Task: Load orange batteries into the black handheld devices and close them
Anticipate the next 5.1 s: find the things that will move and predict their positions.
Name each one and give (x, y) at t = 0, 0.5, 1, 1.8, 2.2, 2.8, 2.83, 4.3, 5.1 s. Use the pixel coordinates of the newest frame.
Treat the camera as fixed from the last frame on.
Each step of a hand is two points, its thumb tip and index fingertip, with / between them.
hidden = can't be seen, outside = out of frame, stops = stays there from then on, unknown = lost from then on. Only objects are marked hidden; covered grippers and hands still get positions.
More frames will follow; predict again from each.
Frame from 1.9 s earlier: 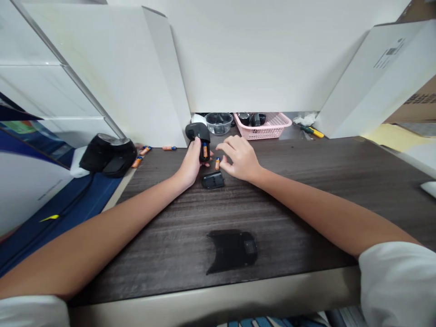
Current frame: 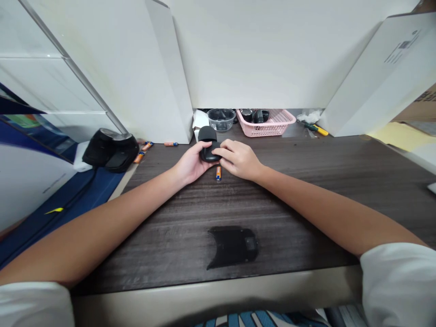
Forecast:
black handheld lint remover: (208, 144) (205, 143) (207, 143) (224, 142) (330, 142) (362, 129) stops
black battery cover: (212, 154) (207, 157) (211, 158) (223, 150) (319, 149) hidden hidden hidden hidden
orange battery: (219, 173) (219, 173) (219, 173) (219, 173) (219, 173) (219, 173) (219, 173) (228, 171) (219, 145)
left hand: (212, 143)/(214, 143) (214, 145)/(213, 144) (215, 150)/(216, 144) (218, 145)/(227, 156) (224, 149)/(228, 154) (224, 149)/(227, 154) (224, 150)/(226, 154) (209, 137)/(209, 144) (214, 145)/(214, 138)
right hand: (220, 158)/(212, 156) (216, 161)/(208, 159) (215, 165)/(213, 154) (219, 165)/(225, 124) (311, 154)/(332, 132) (306, 111)/(312, 109) (295, 111)/(299, 111) (225, 178)/(221, 168) (221, 147)/(219, 145)

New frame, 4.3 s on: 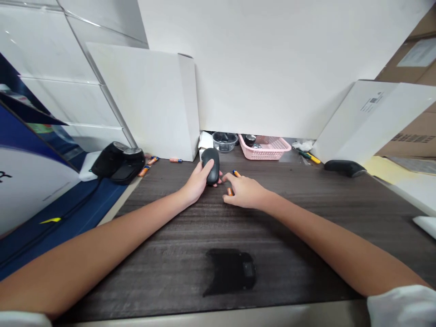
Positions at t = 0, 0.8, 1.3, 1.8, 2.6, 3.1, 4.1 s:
black handheld lint remover: (211, 166) (215, 167) (217, 168) (214, 166) (222, 170) (224, 165) (220, 184)
black battery cover: (212, 174) (215, 180) (229, 216) stops
orange battery: (230, 192) (226, 168) (219, 177) (215, 177) (219, 176) (221, 175) hidden
orange battery: (236, 174) hidden hidden (235, 175) (229, 175) (224, 175) hidden
left hand: (216, 158)/(214, 164) (220, 166)/(220, 159) (225, 168)/(220, 170) (223, 167)/(217, 167) (230, 175)/(226, 174) (230, 180)/(228, 171) (225, 183)/(221, 168)
right hand: (226, 198)/(223, 187) (227, 169)/(224, 167) (228, 172)/(225, 167) (234, 175)/(235, 175) (227, 177)/(223, 176) (230, 171)/(238, 153) (220, 193)/(225, 161)

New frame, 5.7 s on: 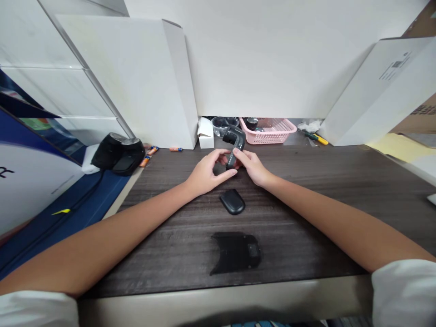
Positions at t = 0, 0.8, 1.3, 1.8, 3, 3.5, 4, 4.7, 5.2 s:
black handheld lint remover: (235, 147) (221, 144) (220, 141) (216, 149) (222, 156) (208, 145) (207, 147) (211, 146) (216, 144)
black battery cover: (232, 202) (232, 202) (232, 202) (232, 202) (232, 202) (232, 202) (228, 198) (221, 183) (221, 157)
orange battery: hidden (210, 151) (211, 153) (212, 156) (220, 166) (212, 158) (207, 159) hidden hidden
orange battery: hidden hidden hidden (217, 157) (226, 164) (225, 167) (233, 168) stops
left hand: (236, 173)/(232, 154) (211, 146)/(220, 152) (209, 143)/(217, 150) (223, 156)/(221, 152) (227, 157)/(229, 160) (215, 150)/(215, 150) (212, 151)/(212, 152) (215, 155)/(214, 153) (210, 140)/(223, 147)
right hand: (233, 151)/(231, 161) (247, 139)/(235, 159) (244, 140)/(233, 162) (232, 151)/(227, 160) (225, 169)/(223, 153) (229, 169)/(224, 167) (214, 199)/(219, 188) (217, 200)/(213, 177) (216, 173)/(219, 145)

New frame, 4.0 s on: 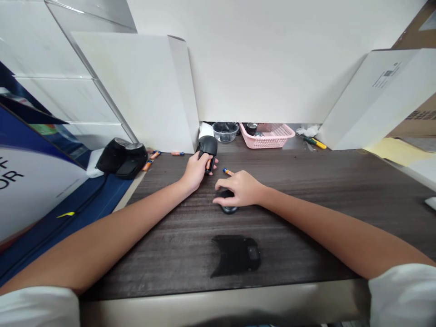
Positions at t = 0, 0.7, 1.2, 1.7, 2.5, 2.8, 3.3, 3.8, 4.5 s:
black handheld lint remover: (208, 152) (212, 151) (217, 149) (218, 152) (219, 155) (219, 157) (218, 156) (219, 157) (227, 165)
black battery cover: (228, 202) (222, 186) (221, 161) (221, 165) (221, 167) (221, 168) (220, 167) (220, 169) (226, 172)
left hand: (213, 156)/(213, 156) (216, 159)/(215, 157) (211, 145)/(224, 152) (221, 151)/(224, 154) (226, 166)/(226, 157) (229, 166)/(227, 159) (226, 164)/(226, 156) (228, 163)/(227, 157) (232, 173)/(233, 169)
right hand: (215, 202)/(220, 191) (218, 203)/(214, 181) (217, 177)/(220, 150) (219, 178)/(221, 157) (217, 180)/(224, 158) (217, 182)/(225, 164) (218, 181)/(224, 158) (218, 182)/(225, 160) (219, 189)/(223, 152)

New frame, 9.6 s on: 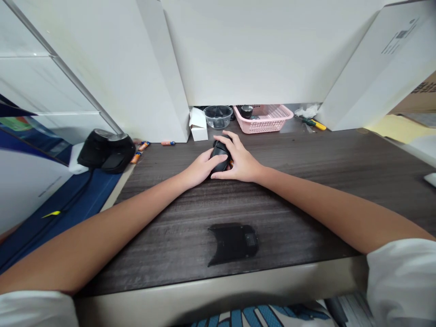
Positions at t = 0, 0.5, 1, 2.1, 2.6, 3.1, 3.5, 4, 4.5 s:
black handheld lint remover: (219, 155) (220, 155) (217, 150) (215, 144) (217, 145) (218, 146) (214, 134) (217, 148) (218, 144)
black battery cover: (219, 162) (219, 162) (216, 159) (216, 154) (217, 156) (218, 155) (216, 147) (210, 154) (208, 135)
left hand: (228, 155)/(228, 155) (228, 155)/(228, 156) (229, 157)/(228, 148) (223, 154)/(223, 142) (227, 156)/(226, 145) (222, 148)/(226, 142) (220, 147)/(217, 134) (199, 131)/(216, 154) (209, 134)/(214, 154)

